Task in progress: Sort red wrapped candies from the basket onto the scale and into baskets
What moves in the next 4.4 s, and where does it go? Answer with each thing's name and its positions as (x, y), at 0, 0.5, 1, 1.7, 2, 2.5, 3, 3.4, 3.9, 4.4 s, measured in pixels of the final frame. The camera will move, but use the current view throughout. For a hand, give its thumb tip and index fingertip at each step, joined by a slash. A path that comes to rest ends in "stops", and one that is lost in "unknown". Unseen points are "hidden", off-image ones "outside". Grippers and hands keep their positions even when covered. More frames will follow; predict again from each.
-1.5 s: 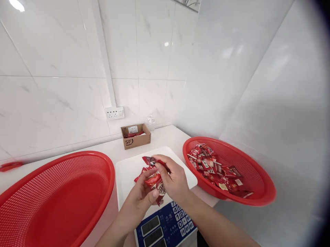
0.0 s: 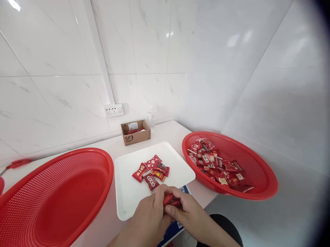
red plastic basket: (54, 199) (54, 199) (54, 199) (54, 199) (54, 199) (54, 199) (54, 199) (54, 199) (72, 175) (84, 159)
small dark red and black candy: (162, 168) (162, 168) (162, 168) (163, 176) (146, 174) stops
dark red candy with white circle: (174, 202) (223, 168) hidden hidden hidden hidden hidden hidden hidden hidden
small bright red candy: (168, 199) (221, 162) hidden hidden hidden hidden hidden hidden hidden hidden
left hand: (168, 212)/(172, 192) (166, 195)/(165, 174) (167, 191)/(164, 169) (166, 173)/(164, 160) (163, 170)/(160, 154) (164, 173)/(163, 161) (169, 167)/(162, 157) (139, 161)/(133, 147) unknown
right hand: (164, 206)/(156, 189) (215, 165)/(221, 151) (210, 171)/(207, 160) (210, 172)/(207, 162) (210, 172)/(207, 163) stops

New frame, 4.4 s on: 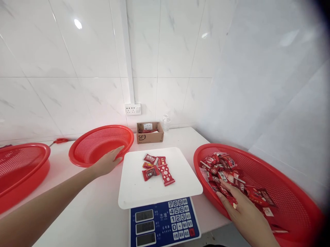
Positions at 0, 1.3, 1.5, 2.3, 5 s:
bunch of red wrapped candies: (158, 169) (163, 167) (158, 162) (116, 133) (111, 154)
left hand: (122, 158)/(124, 147) (170, 171)/(165, 163) (165, 160)/(159, 157) (122, 129)/(116, 129) unknown
right hand: (219, 191)/(218, 181) (220, 191)/(218, 181) (220, 191)/(218, 181) (219, 192)/(218, 183) (217, 197)/(209, 170)

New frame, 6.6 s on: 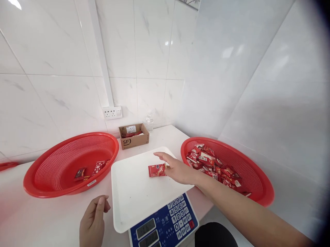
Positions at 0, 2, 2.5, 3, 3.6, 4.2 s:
small red candy with gold edge: hidden (156, 194) (156, 194) (156, 194) (156, 194) (149, 186)
red candy with white label: hidden (209, 168) (183, 166) (172, 183) (175, 188) (175, 188)
dark red wrapped candy: hidden hidden (187, 166) (172, 175) (173, 174) (179, 175)
right hand: (166, 173)/(154, 154) (211, 177)/(201, 168) (180, 174)/(178, 166) (170, 178)/(162, 172) (170, 178)/(164, 169) (179, 179)/(173, 171)

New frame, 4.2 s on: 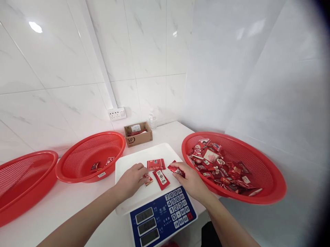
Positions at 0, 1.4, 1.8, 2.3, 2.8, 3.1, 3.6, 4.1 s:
flat red rectangular packet: (156, 165) (156, 165) (156, 165) (156, 165) (156, 165) (155, 164) (150, 158) (150, 162)
dark red wrapped candy: (175, 169) (187, 162) (196, 167) hidden hidden hidden hidden hidden
left hand: (148, 177)/(149, 178) (165, 176)/(163, 160) unknown
right hand: (175, 172)/(170, 166) (186, 163)/(181, 157) (194, 171)/(190, 159) (195, 173)/(190, 161) stops

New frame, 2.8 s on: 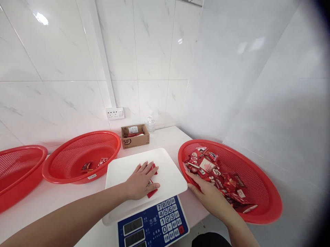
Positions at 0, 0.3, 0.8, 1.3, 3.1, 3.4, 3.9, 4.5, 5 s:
flat red rectangular packet: (154, 169) (150, 169) (145, 162) (143, 167) (149, 168) stops
left hand: (160, 184)/(157, 167) (151, 170)/(150, 162) (144, 165)/(143, 163) (150, 187)/(150, 169) (148, 182)/(151, 168) stops

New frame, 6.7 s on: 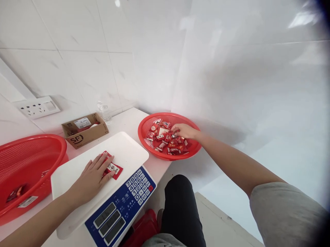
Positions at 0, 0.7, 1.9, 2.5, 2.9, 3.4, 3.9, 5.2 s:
red and white patterned candy: hidden hidden hidden hidden hidden hidden (172, 127) (95, 162)
left hand: (113, 171)/(113, 157) (112, 171)/(107, 153) (121, 168)/(118, 153) (119, 168)/(118, 153) (120, 168)/(118, 153) (120, 168)/(118, 153) (121, 169)/(115, 151) (100, 183)/(97, 166)
right hand: (175, 135)/(171, 133) (151, 129)/(149, 126) (168, 142)/(166, 135) (172, 140)/(172, 136) (171, 140)/(171, 136) (169, 134)/(170, 132) (169, 129)/(170, 128) (104, 162)/(99, 163)

